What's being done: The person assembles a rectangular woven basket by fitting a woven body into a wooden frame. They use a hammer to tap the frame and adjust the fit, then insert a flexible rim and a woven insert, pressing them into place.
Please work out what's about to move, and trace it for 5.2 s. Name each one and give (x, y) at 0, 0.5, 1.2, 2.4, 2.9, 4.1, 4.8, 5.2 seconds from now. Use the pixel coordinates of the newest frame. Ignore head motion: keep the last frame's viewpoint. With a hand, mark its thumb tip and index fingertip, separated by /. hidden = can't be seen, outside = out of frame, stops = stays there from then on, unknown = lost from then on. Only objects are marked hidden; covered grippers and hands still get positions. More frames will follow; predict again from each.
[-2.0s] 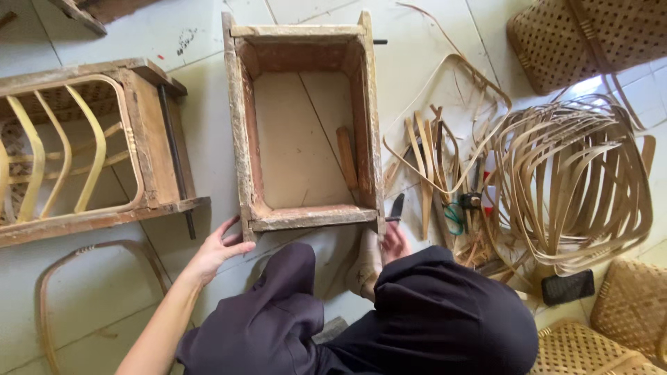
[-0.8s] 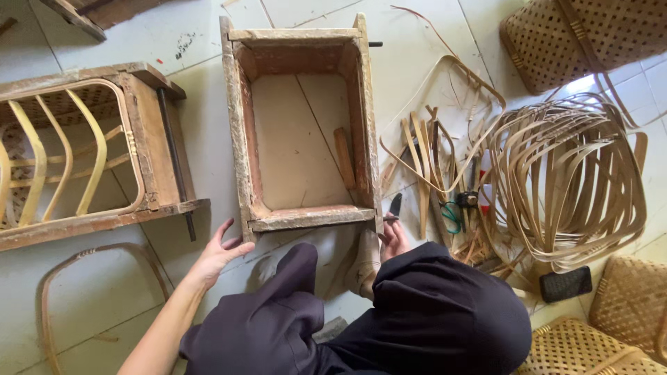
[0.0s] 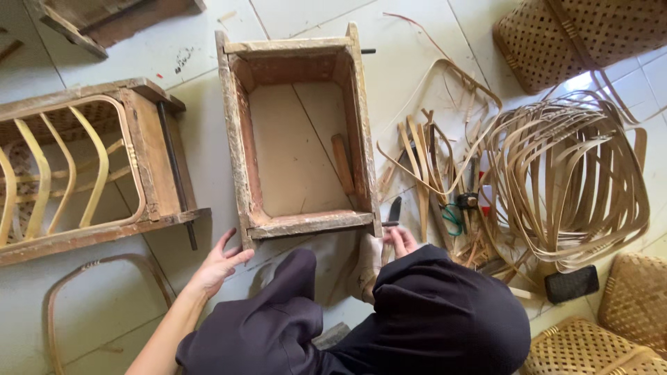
empty rectangular wooden frame: (299, 136) (298, 134) (298, 132) (276, 135) (272, 135) (298, 140) (296, 155) (294, 152)
small black socket tool: hidden hidden hidden (404, 248) (402, 225) hidden hidden hidden
left hand: (250, 251)/(233, 228) (250, 251)/(234, 229) (253, 254)/(243, 239) (239, 265)/(232, 256) (247, 254)/(244, 246) (260, 255)/(262, 245) (257, 264)/(260, 265) (255, 264)/(260, 271)
right hand: (394, 228)/(390, 222) (377, 220)/(376, 210) (384, 218)/(383, 213) (402, 250)/(408, 241) (397, 231)/(398, 217) (387, 235)/(384, 228) (378, 249)/(376, 242) (377, 241)/(377, 234)

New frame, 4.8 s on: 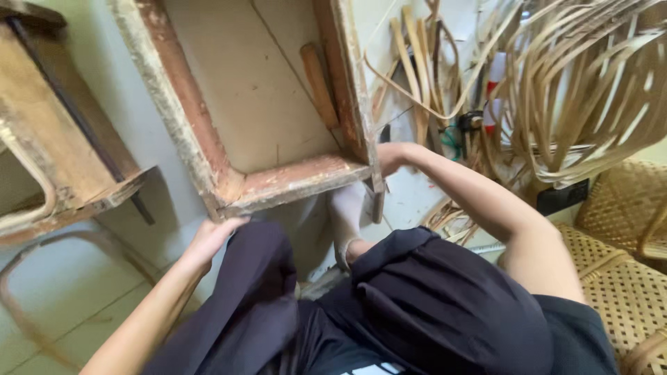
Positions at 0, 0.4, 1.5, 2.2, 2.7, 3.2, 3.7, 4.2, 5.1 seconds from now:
small black socket tool: hidden hidden hidden hidden (432, 60) outside outside outside outside
left hand: (240, 221)/(244, 219) (239, 222)/(245, 226) (239, 231)/(246, 237) (246, 230)/(250, 228) (138, 56)/(141, 61) outside outside outside outside
right hand: (374, 178)/(370, 170) (372, 168)/(371, 159) (370, 178)/(368, 171) (376, 179)/(377, 171) (430, 70)/(424, 66) outside outside outside outside

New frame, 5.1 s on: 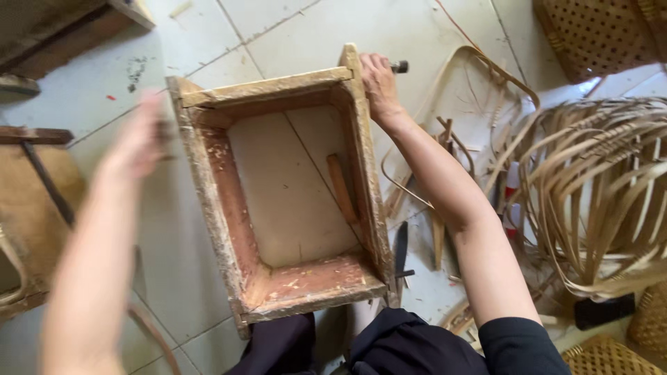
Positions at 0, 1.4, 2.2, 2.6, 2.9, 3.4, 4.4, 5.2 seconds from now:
empty rectangular wooden frame: (290, 193) (312, 202) (315, 196) (317, 199) stops
small black socket tool: (399, 67) hidden (426, 73) (427, 75) (426, 71) (430, 70) (425, 73) (423, 70)
left hand: (147, 101)/(158, 108) (213, 91)/(218, 106) (214, 90)/(221, 108) (218, 89)/(222, 106) (221, 87)/(218, 105) (223, 88)/(222, 110) (217, 92)/(219, 112) (218, 93)/(222, 113)
right hand: (345, 82)/(352, 59) (365, 77)/(371, 77) (364, 77)/(370, 74) (376, 81)/(373, 74) (371, 75)/(372, 65) (372, 72)/(373, 59) (368, 82)/(371, 73) (368, 74)/(367, 59)

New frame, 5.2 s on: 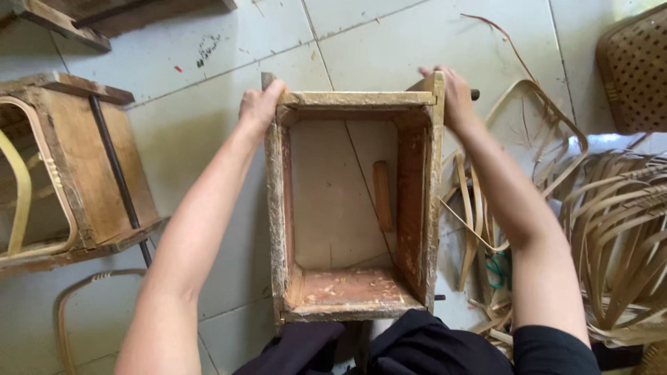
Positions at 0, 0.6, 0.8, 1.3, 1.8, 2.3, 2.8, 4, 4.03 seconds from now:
empty rectangular wooden frame: (354, 203) (349, 196) (345, 197) (347, 198) (351, 199) (352, 198) (350, 197) (341, 190) (339, 190)
small black socket tool: (474, 95) (470, 90) (470, 91) (470, 93) (471, 95) hidden hidden (462, 117) (460, 113)
left hand: (281, 83)/(277, 102) (276, 78)/(272, 98) (275, 77)/(274, 94) (280, 77)/(282, 94) (284, 79)/(281, 96) (282, 79)/(283, 93) (285, 79)/(285, 93) (283, 130)/(248, 99) (289, 147)/(252, 109)
right hand: (419, 90)/(421, 76) (422, 84)/(427, 77) (415, 89)/(413, 85) (412, 98)/(409, 92) (421, 84)/(421, 82) (412, 97)/(414, 95) (408, 98)/(408, 94) (463, 114)/(471, 95) (468, 107)/(479, 88)

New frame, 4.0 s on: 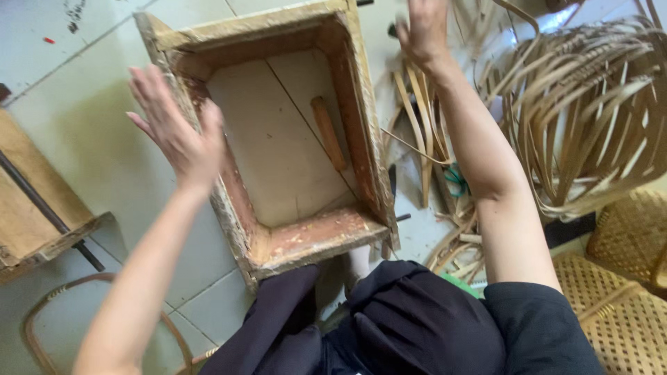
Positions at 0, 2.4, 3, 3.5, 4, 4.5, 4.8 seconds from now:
empty rectangular wooden frame: (281, 140) (254, 116) (272, 135) (302, 113) (294, 104) (277, 104) (265, 117)
small black socket tool: (394, 30) (362, 63) stops
rounded bamboo rim hoop: hidden hidden hidden outside outside outside (9, 306)
left hand: (211, 105)/(152, 68) (104, 73)/(90, 56) (193, 341)/(146, 351) outside outside outside (139, 311)/(130, 307)
right hand: (399, 21)/outside (404, 132)/(380, 123) (378, 66)/(369, 53) (397, 64)/(387, 47) (348, 82)/(340, 73) (338, 115)/(325, 98) (330, 140)/(319, 126)

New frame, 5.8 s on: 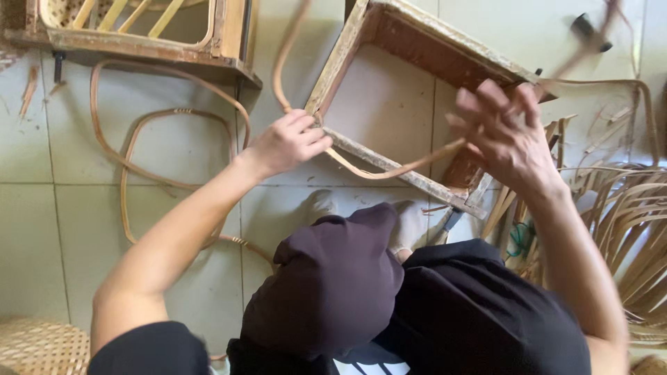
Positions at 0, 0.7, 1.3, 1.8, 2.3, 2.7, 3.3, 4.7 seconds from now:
empty rectangular wooden frame: (422, 104) (422, 104) (424, 111) (414, 111) (413, 115) (414, 109) stops
rounded bamboo rim hoop: (443, 73) (461, 97) (451, 108) (449, 113) (443, 116) (445, 110) (430, 102) (433, 111)
left hand: (315, 145)/(325, 139) (350, 132)/(350, 122) (339, 175)/(338, 150) (350, 183)/(341, 163) (350, 184)/(341, 166) (351, 182)/(338, 167) (353, 184)/(340, 165) (348, 191)/(339, 169)
right hand: (463, 148)/(453, 122) (398, 170)/(395, 157) (402, 176)/(396, 163) (487, 186)/(531, 163) (490, 187)/(530, 161) (530, 119)/(543, 117) (519, 101)/(514, 104) (509, 124)/(528, 122)

